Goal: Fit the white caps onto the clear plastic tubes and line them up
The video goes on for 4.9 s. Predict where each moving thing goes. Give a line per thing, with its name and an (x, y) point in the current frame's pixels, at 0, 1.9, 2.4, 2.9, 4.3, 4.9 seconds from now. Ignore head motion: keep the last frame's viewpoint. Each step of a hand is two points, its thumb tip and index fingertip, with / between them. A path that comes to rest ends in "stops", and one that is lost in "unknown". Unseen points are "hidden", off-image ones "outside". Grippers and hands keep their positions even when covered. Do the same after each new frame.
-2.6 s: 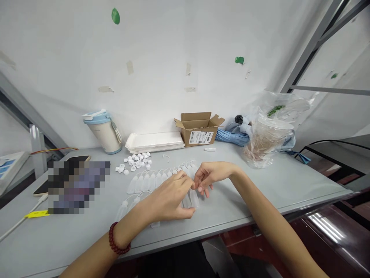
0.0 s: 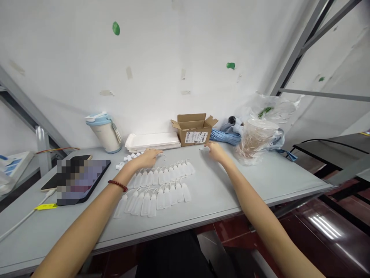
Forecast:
clear plastic tube: (205, 149) (171, 165) (176, 160) (171, 162) (175, 164) (176, 164)
small white cap: (160, 154) (162, 162) hidden hidden hidden hidden
small white cap: hidden hidden (148, 159) (162, 161) (167, 164) (169, 163)
left hand: (154, 158)/(164, 154) (166, 166)/(169, 163) (148, 165)/(147, 168) (164, 160)/(165, 161) (170, 164)/(170, 165) (170, 160)/(167, 173)
right hand: (210, 152)/(203, 148) (174, 168)/(168, 162) (176, 164)/(171, 159) (174, 166)/(170, 161) (176, 165)/(174, 162) (176, 164)/(175, 162)

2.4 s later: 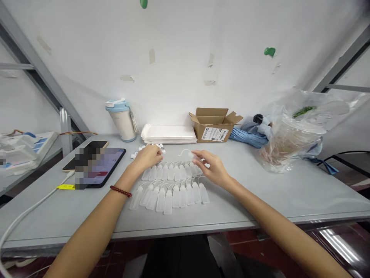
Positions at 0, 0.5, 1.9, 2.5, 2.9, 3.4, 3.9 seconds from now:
small white cap: (163, 151) (180, 155) (186, 159) stops
left hand: (163, 157)/(162, 160) (183, 155)/(183, 156) (190, 159)/(189, 161) (191, 155)/(185, 169) (192, 161)/(190, 162) (190, 155)/(187, 167) (190, 154)/(187, 160)
right hand: (195, 161)/(190, 154) (194, 163)/(189, 156) (196, 162)/(193, 158) stops

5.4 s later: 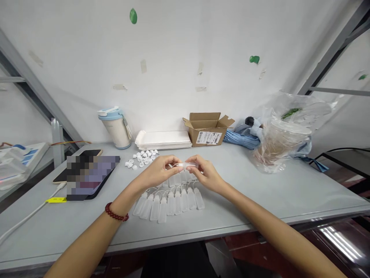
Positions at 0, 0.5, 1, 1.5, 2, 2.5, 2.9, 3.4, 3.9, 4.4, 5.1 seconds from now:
clear plastic tube: hidden hidden hidden hidden (204, 170) (204, 170) (204, 170) (204, 170) (205, 171) (195, 160) (189, 165)
clear plastic tube: (188, 165) (190, 164) (187, 163) (188, 160) (205, 147) (204, 153) (206, 151) (208, 147) stops
small white cap: (180, 164) (182, 164) (181, 163) (181, 160) (201, 144) (199, 151) (202, 150) stops
small white cap: hidden hidden hidden hidden hidden hidden hidden (135, 156) (156, 151) (180, 162) (180, 163)
left hand: (184, 166)/(184, 169) (185, 163)/(182, 172) (183, 161)/(182, 170) (180, 160)/(178, 165) (135, 167)/(133, 167) (138, 166)/(136, 167) (137, 167)/(136, 167) (136, 160)/(136, 160) (156, 152)/(156, 151) (181, 163)/(181, 163) (183, 162)/(176, 170)
right hand: (188, 167)/(186, 164) (189, 167)/(187, 163) (190, 164)/(185, 163) (193, 159)/(189, 160) (210, 151)/(206, 146) (207, 155)/(205, 151) (210, 153)/(207, 148) (211, 153)/(208, 151) (205, 169)/(213, 174) (193, 162)/(197, 162) (188, 165)/(189, 163)

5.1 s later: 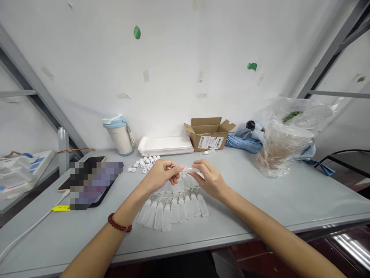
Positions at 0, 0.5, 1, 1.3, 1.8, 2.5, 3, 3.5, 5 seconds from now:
left hand: (185, 168)/(179, 176) (186, 168)/(183, 173) (185, 163)/(183, 178) (185, 172)/(184, 175) (187, 170)/(181, 183) (185, 174)/(179, 184) (186, 171)/(179, 186) (187, 174)/(178, 185) (189, 170)/(180, 182)
right hand: (191, 171)/(191, 168) (191, 172)/(191, 169) (190, 172)/(191, 169) (188, 176)/(191, 173) (188, 178)/(192, 174) (188, 178)/(193, 176) (188, 178)/(192, 173) (190, 169)/(195, 174) (193, 170)/(190, 173)

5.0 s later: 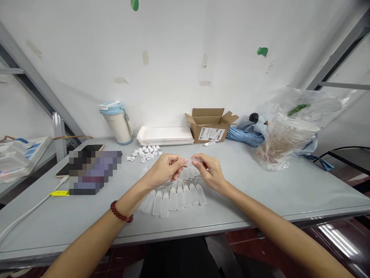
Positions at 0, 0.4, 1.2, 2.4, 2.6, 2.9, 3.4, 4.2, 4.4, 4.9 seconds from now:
clear plastic tube: (192, 162) (190, 162) (207, 149) (212, 146) stops
clear plastic tube: hidden hidden (201, 168) (201, 169) (202, 171) (203, 170) (193, 158) (188, 164) stops
small white cap: (187, 162) (184, 161) (202, 148) (207, 145) stops
small white cap: hidden hidden hidden (147, 150) (154, 149) (158, 148) (173, 153) (180, 160) stops
left hand: (189, 160)/(179, 171) (183, 158)/(177, 167) (141, 161)/(142, 160) (148, 154)/(146, 152) (155, 152)/(152, 150) (162, 152)/(157, 149) (174, 154)/(176, 151) (183, 159)/(178, 160) (183, 159)/(175, 158) (182, 156)/(179, 159)
right hand: (193, 160)/(190, 163) (194, 155)/(192, 162) (209, 151)/(206, 148) (200, 160)/(203, 167) (202, 164)/(206, 170) (203, 171)/(210, 173) (192, 164)/(196, 163) (187, 168)/(189, 166) (186, 167)/(189, 167) (186, 163)/(185, 167)

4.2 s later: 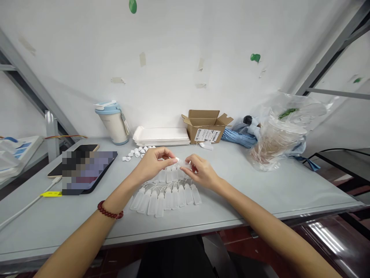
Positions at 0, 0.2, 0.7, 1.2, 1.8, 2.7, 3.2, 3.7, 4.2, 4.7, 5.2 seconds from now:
clear plastic tube: (184, 164) (184, 164) (182, 165) (181, 165) (181, 165) (182, 158) (184, 160) (185, 164) (183, 163) (185, 164) (199, 148)
small white cap: (176, 160) (176, 159) (176, 160) (175, 160) (175, 162) (177, 155) (176, 160) (178, 163) (177, 165) (179, 164) (194, 146)
left hand: (179, 160)/(174, 160) (178, 160)/(171, 158) (178, 156)/(175, 159) (179, 161)/(177, 162) (178, 160)/(172, 170) (168, 147)/(171, 154) (178, 158)/(173, 169) (181, 165)/(178, 171) (182, 160)/(175, 174) (183, 164)/(176, 173) (145, 151)/(146, 153)
right hand: (182, 168)/(185, 166) (182, 167)/(185, 167) (182, 164)/(181, 167) (182, 164)/(182, 169) (182, 164)/(182, 169) (185, 158)/(184, 166) (183, 163)/(181, 160) (187, 157)/(193, 167) (185, 160)/(183, 162) (186, 158)/(193, 167) (200, 149)/(197, 147)

